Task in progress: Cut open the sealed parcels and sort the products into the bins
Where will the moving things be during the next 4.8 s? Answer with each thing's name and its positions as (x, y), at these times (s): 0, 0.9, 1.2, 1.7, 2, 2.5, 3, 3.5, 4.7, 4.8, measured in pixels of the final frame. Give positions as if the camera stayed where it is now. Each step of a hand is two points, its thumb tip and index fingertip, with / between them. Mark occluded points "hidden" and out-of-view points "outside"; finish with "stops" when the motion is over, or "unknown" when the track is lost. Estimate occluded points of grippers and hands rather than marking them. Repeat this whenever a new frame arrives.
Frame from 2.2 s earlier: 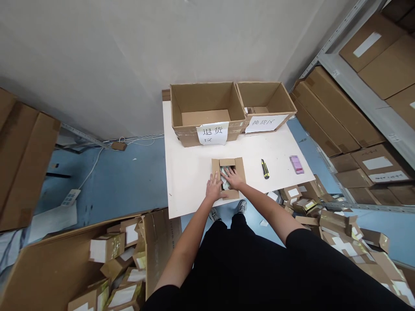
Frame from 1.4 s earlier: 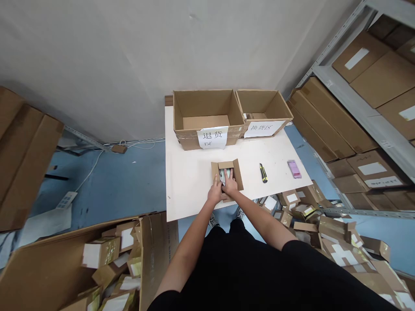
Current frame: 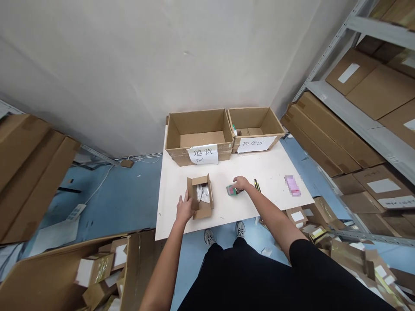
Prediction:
pink tumbler: hidden (234, 185) (235, 187) (239, 183) (248, 180) (246, 172) (250, 167) (253, 160) (237, 179) (238, 181)
left hand: (194, 211)/(194, 199) (234, 193)/(232, 179) (233, 194)/(233, 181) (236, 195)/(234, 183) (239, 193)/(233, 175) (255, 168)/(241, 144) (259, 161)/(238, 137) (260, 155)/(238, 138) (238, 179)/(234, 167) (238, 183)/(236, 171)
right hand: (233, 187)/(232, 182) (239, 185)/(236, 178) (238, 191)/(236, 184) (240, 188)/(241, 181) (249, 169)/(256, 166) (255, 175)/(250, 160) (249, 177)/(255, 152) (252, 178)/(260, 152) (240, 183)/(239, 185) (240, 182)/(240, 186)

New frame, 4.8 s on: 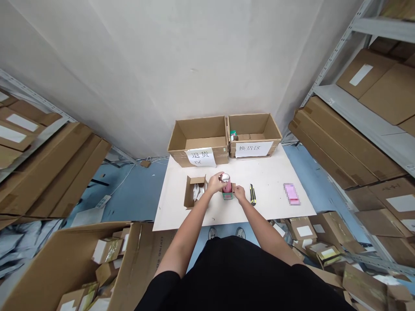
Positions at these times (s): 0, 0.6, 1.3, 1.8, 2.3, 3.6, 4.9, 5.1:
open cardboard parcel with white packing: (195, 191) (195, 191) (195, 191) (195, 191) (195, 191) (216, 202) hidden hidden
green product box: (228, 194) (226, 191) (229, 179) (239, 124) (235, 129) stops
pink tumbler: (226, 183) (225, 188) (228, 174) hidden hidden hidden hidden hidden
left hand: (226, 185)/(225, 174) (222, 184)/(220, 181) (228, 179)/(226, 172) (241, 123)/(237, 114) (224, 121)/(222, 110) (209, 209)/(211, 193) (247, 207)/(250, 193) (187, 219)/(183, 204)
right hand: (230, 184)/(230, 189) (229, 186)/(230, 187) (228, 179)/(234, 176) (241, 123)/(244, 118) (237, 123)/(239, 112) (219, 216)/(221, 215) (254, 205)/(256, 191) (193, 213)/(190, 198)

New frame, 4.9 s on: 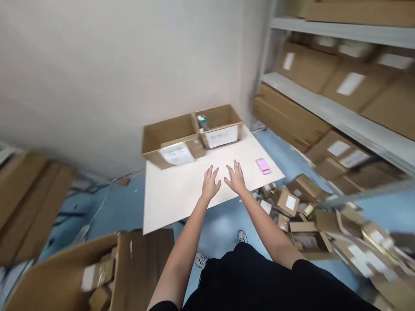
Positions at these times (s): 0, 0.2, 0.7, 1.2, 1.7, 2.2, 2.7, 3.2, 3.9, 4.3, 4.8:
yellow and black utility knife: (231, 177) (231, 177) (231, 177) (231, 177) (231, 177) (231, 177) (231, 177) (231, 177) (231, 177) (230, 175) (206, 171)
taped cardboard parcel with white label: hidden hidden outside outside outside outside (70, 262) (191, 195) (195, 186) (201, 181) (200, 181)
left hand: (220, 180)/(219, 168) (168, 205)/(161, 193) outside outside outside outside (76, 280)/(63, 266) (185, 212)/(187, 199) (196, 193)/(188, 181) (198, 188)/(195, 174) (199, 189)/(197, 175)
right hand: (225, 178)/(225, 166) (173, 199)/(168, 187) (70, 310)/(48, 310) outside outside outside (99, 255)/(78, 250) (203, 203)/(197, 193) (203, 187)/(206, 184) (231, 177)/(234, 173) (206, 174)/(207, 167)

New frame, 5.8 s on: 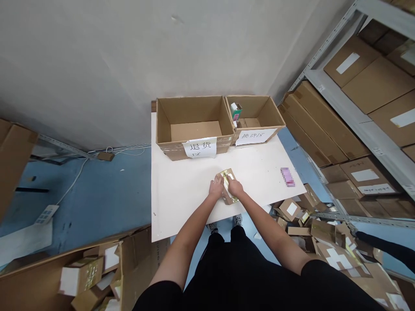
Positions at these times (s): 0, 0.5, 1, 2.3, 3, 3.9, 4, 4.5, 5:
yellow and black utility knife: (229, 179) (239, 200) (249, 175) (263, 195) (241, 179) (257, 190) (257, 190) (259, 192) (242, 179)
taped cardboard parcel with white label: (227, 187) (230, 185) (236, 187) (235, 186) (230, 185) (234, 186) (235, 185) (237, 186) (228, 183)
left hand: (226, 197)/(226, 178) (226, 197)/(225, 178) (240, 195)/(230, 190) (237, 193)/(238, 183) (223, 193)/(232, 184) (245, 193)/(236, 182) (245, 193)/(236, 182) (246, 188)/(237, 180) (234, 196)/(228, 186)
right hand: (230, 186)/(227, 175) (244, 209)/(237, 198) (245, 183)/(251, 172) (261, 190)/(263, 194) (236, 181)/(240, 180) (255, 185)/(260, 191) (254, 185)/(259, 191) (258, 186)/(260, 192) (240, 173)/(240, 177)

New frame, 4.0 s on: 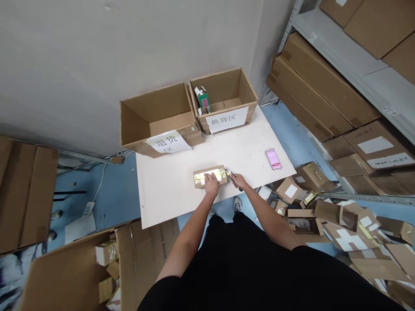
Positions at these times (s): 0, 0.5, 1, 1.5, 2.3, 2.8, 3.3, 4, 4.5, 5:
yellow and black utility knife: (233, 179) (236, 180) (217, 169) (204, 177) (187, 182) (194, 165) (193, 170) (219, 180) (224, 167) (225, 174)
taped cardboard parcel with white label: (210, 176) (210, 177) (201, 175) (188, 174) (175, 184) (195, 177) (193, 177) (198, 172) (205, 174) (205, 172)
left hand: (221, 183)/(211, 172) (219, 179)/(212, 171) (207, 187)/(202, 177) (189, 188)/(187, 179) (177, 196)/(165, 177) (193, 187)/(185, 167) (192, 188)/(185, 168) (202, 183)/(187, 169) (208, 182)/(202, 172) (209, 180)/(206, 170)
right hand: (228, 174)/(232, 180) (231, 175)/(234, 181) (211, 163)/(213, 167) (199, 172)/(201, 176) (180, 182)/(183, 184) (192, 168)/(191, 161) (190, 176)/(190, 168) (212, 184)/(218, 175) (219, 171)/(225, 164) (224, 171)/(222, 169)

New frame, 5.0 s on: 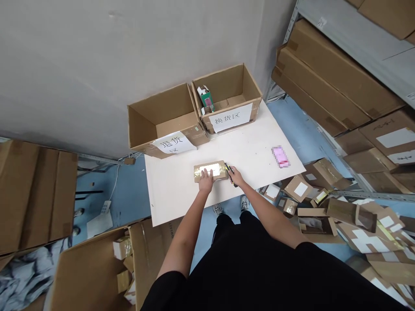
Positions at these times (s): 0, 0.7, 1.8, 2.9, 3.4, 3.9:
yellow and black utility knife: (230, 173) (228, 172) (245, 171) (260, 170) stops
taped cardboard parcel with white label: (210, 171) (213, 171) (223, 165) (214, 175) (210, 179) (205, 181)
left hand: (215, 179)/(212, 170) (211, 171)/(206, 164) (230, 174)/(224, 164) (214, 175)/(204, 172) (205, 176)/(203, 178) (200, 177)/(201, 183)
right hand: (229, 171)/(228, 168) (221, 174)/(228, 170) (243, 168)/(243, 169) (217, 172)/(222, 163) unknown

